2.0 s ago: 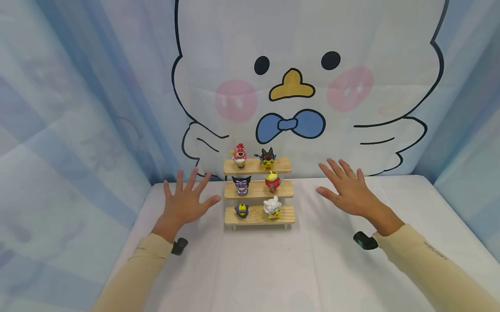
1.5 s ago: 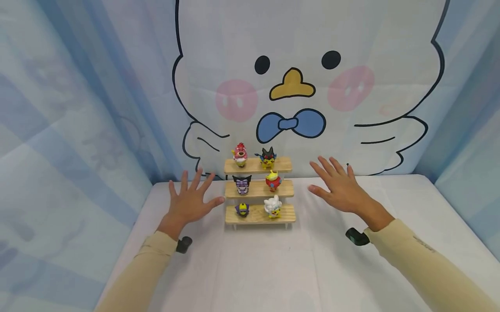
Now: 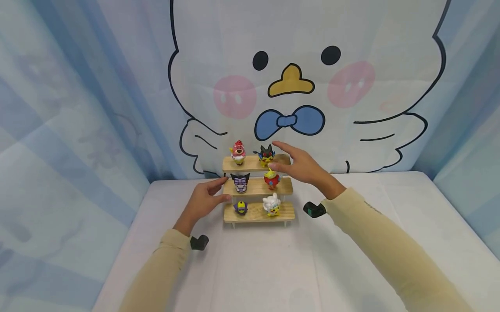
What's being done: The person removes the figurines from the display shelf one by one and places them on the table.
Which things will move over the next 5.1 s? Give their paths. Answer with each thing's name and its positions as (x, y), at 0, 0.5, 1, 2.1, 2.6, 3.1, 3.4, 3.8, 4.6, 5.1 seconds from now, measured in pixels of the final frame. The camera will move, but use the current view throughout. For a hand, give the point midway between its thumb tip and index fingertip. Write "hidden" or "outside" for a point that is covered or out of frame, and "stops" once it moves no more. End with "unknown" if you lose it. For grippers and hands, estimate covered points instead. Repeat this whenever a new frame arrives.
black-eared yellow figurine: (266, 156) (266, 156) (266, 156) (274, 154) (282, 154) (288, 154) (293, 154) (298, 154) (309, 156) (314, 158)
right hand: (273, 153) (265, 153) (265, 155) (275, 152) (282, 151) (289, 151) (294, 152) (299, 152) (310, 154) (315, 156)

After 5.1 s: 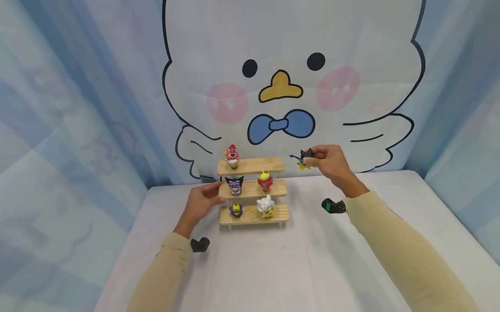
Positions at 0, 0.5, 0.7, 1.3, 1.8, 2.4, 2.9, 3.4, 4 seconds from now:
black-eared yellow figurine: (305, 159) (313, 161) (315, 162) (322, 165) (328, 166) (334, 169) (338, 170) (342, 171) (345, 173)
right hand: (306, 158) (313, 160) (316, 161) (323, 162) (329, 164) (334, 166) (339, 167) (341, 168) (345, 168)

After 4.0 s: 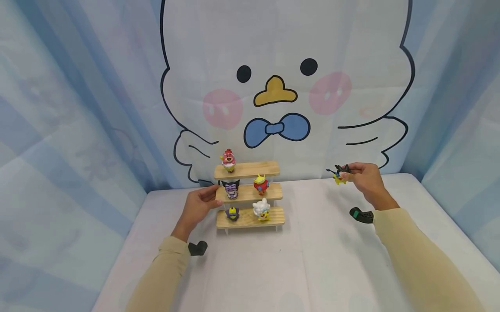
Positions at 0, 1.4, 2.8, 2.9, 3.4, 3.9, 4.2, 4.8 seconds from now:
black-eared yellow figurine: (341, 175) (346, 180) (345, 186) (345, 186) (346, 188) stops
right hand: (340, 171) (346, 176) (346, 182) (346, 183) (346, 184) stops

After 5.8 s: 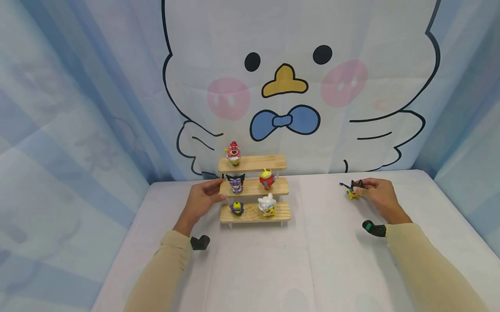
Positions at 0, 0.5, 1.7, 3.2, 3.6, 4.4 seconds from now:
right hand: (356, 185) (357, 187) (359, 168) (311, 152) (302, 151) (277, 150)

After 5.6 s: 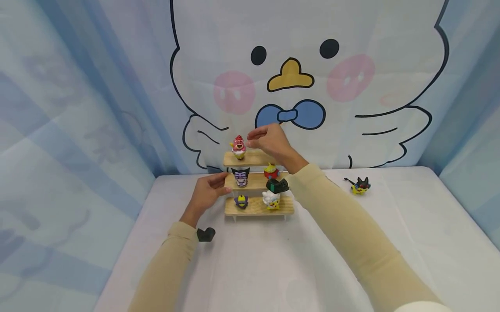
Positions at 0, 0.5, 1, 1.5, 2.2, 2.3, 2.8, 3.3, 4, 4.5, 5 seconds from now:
pink bear ice cream figurine: (239, 147) (239, 148) (239, 148) (242, 147) (250, 144) (252, 144) (260, 143) (269, 144) (282, 144) (287, 145) (294, 146)
right hand: (249, 141) (240, 140) (237, 141) (241, 139) (250, 136) (252, 136) (259, 135) (268, 135) (282, 136) (287, 137) (293, 138)

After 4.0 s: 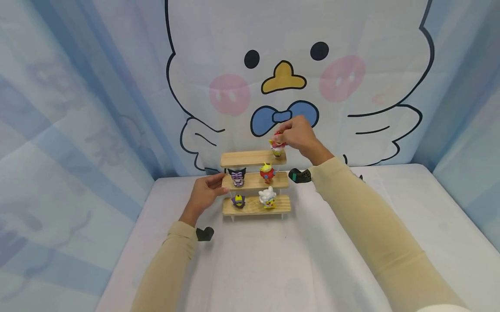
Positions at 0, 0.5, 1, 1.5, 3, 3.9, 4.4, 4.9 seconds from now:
pink bear ice cream figurine: (277, 145) (282, 146) (289, 147) (297, 147) (312, 155) (319, 159) (323, 162) (324, 165)
right hand: (276, 137) (281, 138) (288, 138) (295, 140) (310, 147) (318, 152) (320, 155) (321, 158)

